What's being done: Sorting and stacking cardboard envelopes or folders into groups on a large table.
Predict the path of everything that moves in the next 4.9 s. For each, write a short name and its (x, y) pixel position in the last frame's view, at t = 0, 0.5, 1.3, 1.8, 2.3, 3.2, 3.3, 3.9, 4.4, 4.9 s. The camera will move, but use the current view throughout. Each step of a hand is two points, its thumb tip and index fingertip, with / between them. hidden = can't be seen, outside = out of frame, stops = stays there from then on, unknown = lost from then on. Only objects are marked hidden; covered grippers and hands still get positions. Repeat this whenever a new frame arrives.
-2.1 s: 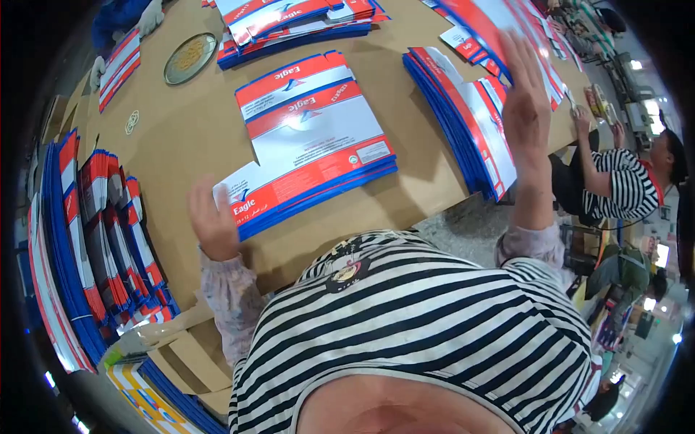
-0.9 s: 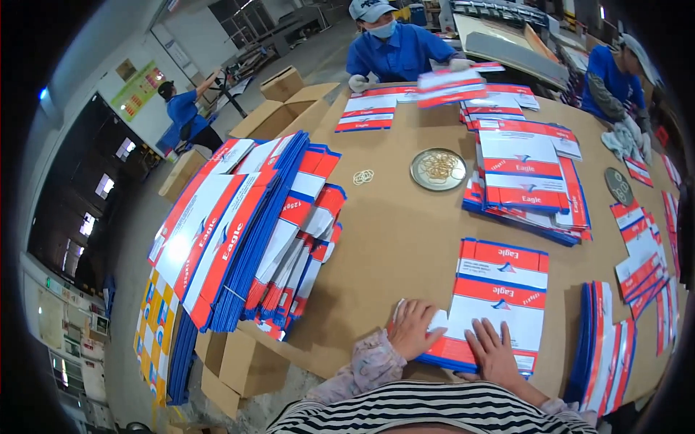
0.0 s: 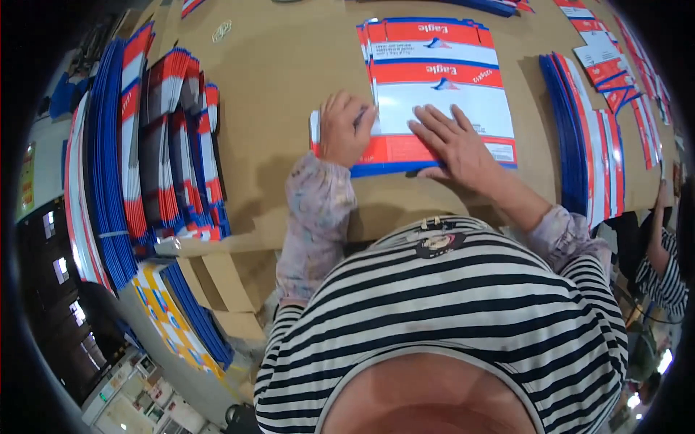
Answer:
red, white and blue Eagle carton sheet: (437, 103) (434, 106) (312, 28) (289, 8) (289, 43) stops
left hand: (372, 112)/(367, 112) (363, 116)/(360, 118) (283, 121)/(274, 115) (344, 145)/(325, 119) (402, 162)/(375, 124) (371, 121)/(365, 112) (372, 116)/(365, 113) (371, 108)/(363, 112) (381, 120)/(373, 117) (380, 124)/(373, 122)
right hand: (422, 175)/(415, 121) (422, 167)/(413, 128) (382, 78)/(327, 78) (335, 37)/(297, 36) (361, 85)/(323, 54) (437, 178)/(432, 122) (437, 180)/(433, 125) (441, 172)/(438, 121) (434, 176)/(435, 125) (439, 175)/(439, 131)

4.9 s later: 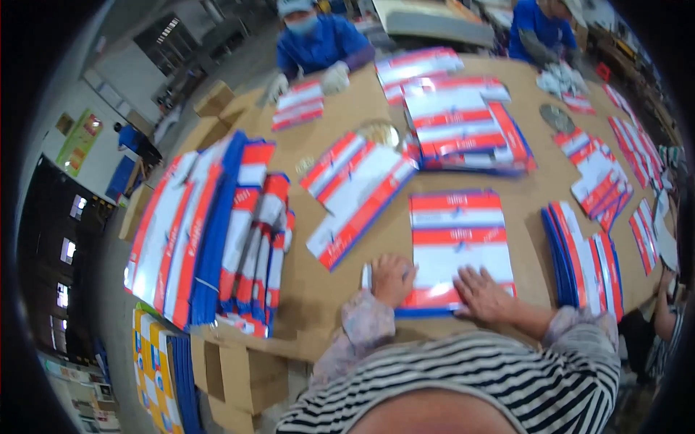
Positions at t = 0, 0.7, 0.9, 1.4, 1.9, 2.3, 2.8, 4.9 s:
red, white and blue Eagle carton sheet: (456, 260) (456, 260) (453, 255) (471, 223) (591, 265) stops
red, white and blue Eagle carton sheet: hidden hidden hidden (456, 271) (456, 271) (456, 271) (456, 271) (474, 245)
left hand: (414, 270)/(408, 268) (413, 258)/(406, 266) (412, 262)/(404, 268) (360, 253)/(348, 241) (417, 284)/(407, 260) (409, 273)/(407, 258) (405, 274)/(407, 264) (383, 284)/(364, 267)
right hand: (456, 314)/(458, 278) (468, 298)/(455, 276) (463, 296)/(452, 277) (500, 265)/(482, 238) (577, 271)/(585, 260) (487, 297)/(490, 249) (460, 318)/(455, 274) (490, 271)/(471, 247)

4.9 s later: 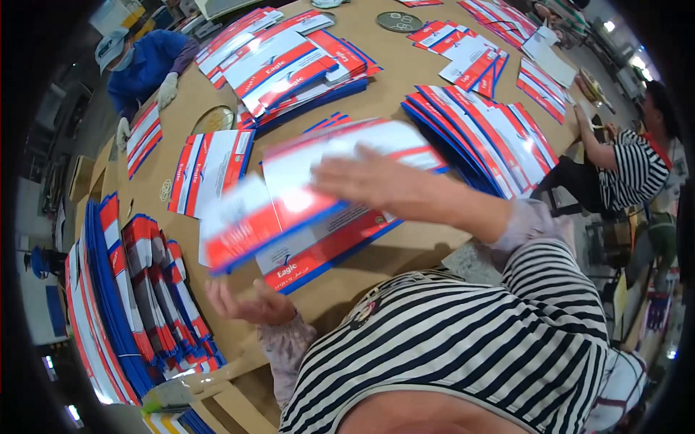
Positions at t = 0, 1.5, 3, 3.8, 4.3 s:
red, white and blue Eagle carton sheet: (331, 179) (477, 139) (477, 139) (477, 139) hidden
red, white and blue Eagle carton sheet: (326, 233) (326, 233) (326, 233) (475, 58) (474, 135)
left hand: (266, 266)/(238, 262) (293, 246)/(285, 236) (295, 248)/(283, 236) (296, 255)/(276, 242) (306, 249)/(287, 239)
right hand: (359, 196)/(324, 184) (363, 251)/(338, 218) (366, 259)/(334, 219) (495, 85)/(479, 60) (400, 197)/(386, 155)

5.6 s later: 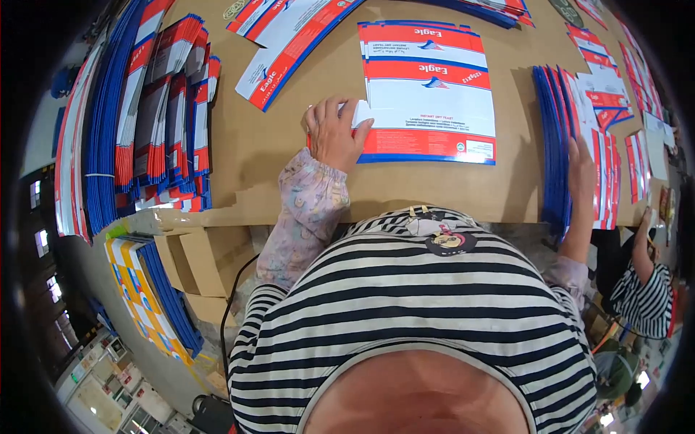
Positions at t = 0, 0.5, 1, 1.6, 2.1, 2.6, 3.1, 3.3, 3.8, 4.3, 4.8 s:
red, white and blue Eagle carton sheet: (426, 100) (426, 100) (420, 98) (600, 167) (592, 150) stops
left hand: (368, 123)/(356, 103) (368, 122)/(356, 104) (355, 103)/(355, 101) (366, 122)/(353, 100) stops
right hand: (568, 143)/(576, 137) (421, 165)/(413, 116) (418, 159)/(408, 114) (585, 164)/(590, 152) (413, 168)/(407, 116) (403, 161)/(396, 113) (408, 162)/(401, 119) stops

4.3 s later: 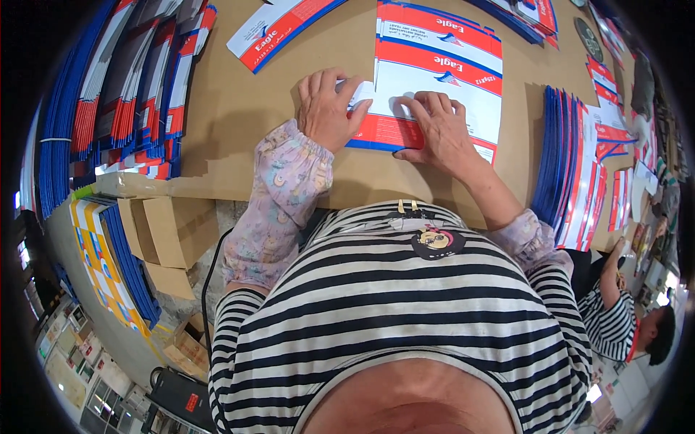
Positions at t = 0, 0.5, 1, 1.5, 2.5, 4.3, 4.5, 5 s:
red, white and blue Eagle carton sheet: (434, 89) (434, 89) (432, 90) (485, 13) (589, 190) stops
left hand: (366, 102)/(362, 81) (364, 104)/(361, 81) (358, 90)/(354, 84) (251, 48)/(268, 35) (356, 145)/(363, 82) (359, 112)/(349, 87) (355, 112)/(350, 90) (358, 110)/(355, 105)
right hand: (402, 152)/(407, 106) (403, 154)/(404, 110) (408, 155)/(409, 103) (585, 130)/(584, 83) (407, 151)/(410, 102) (381, 169)/(377, 108) (372, 167)/(378, 106) (383, 175)/(377, 127)

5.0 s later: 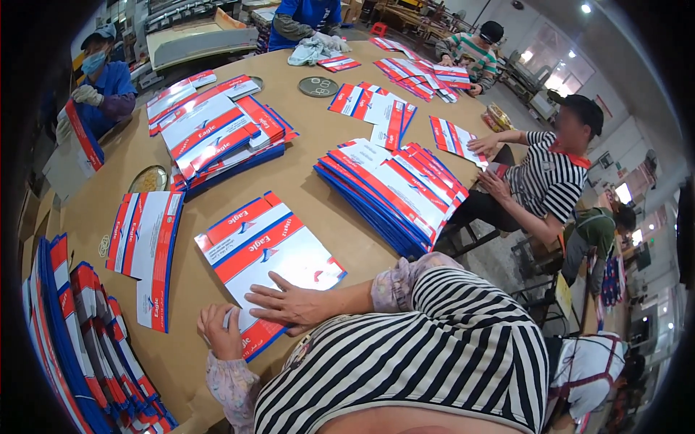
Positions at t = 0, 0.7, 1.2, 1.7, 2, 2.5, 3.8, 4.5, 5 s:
red, white and blue Eagle carton sheet: (269, 266) (426, 124) (405, 198) hidden hidden hidden hidden hidden hidden
stack of flat Eagle cartons: (391, 197) (391, 197) (391, 200) (387, 200) (384, 206) (391, 198) (307, 230) (298, 228) (298, 228)
left hand: (235, 313)/(232, 311) (252, 249)/(248, 238) (369, 197)/(362, 213) (374, 190)/(359, 210) (369, 195)/(363, 199) (383, 199)/(374, 203) (305, 263)/(303, 260) (144, 299)/(155, 293) (145, 290)/(143, 284)
right hand: (289, 334)/(254, 313) (419, 165)/(410, 132) (386, 161)/(390, 152) (372, 161)/(383, 157) (365, 167)/(376, 166) (362, 162)/(372, 163) (199, 226)/(192, 212) (195, 228)/(187, 202) (196, 230)/(192, 213)

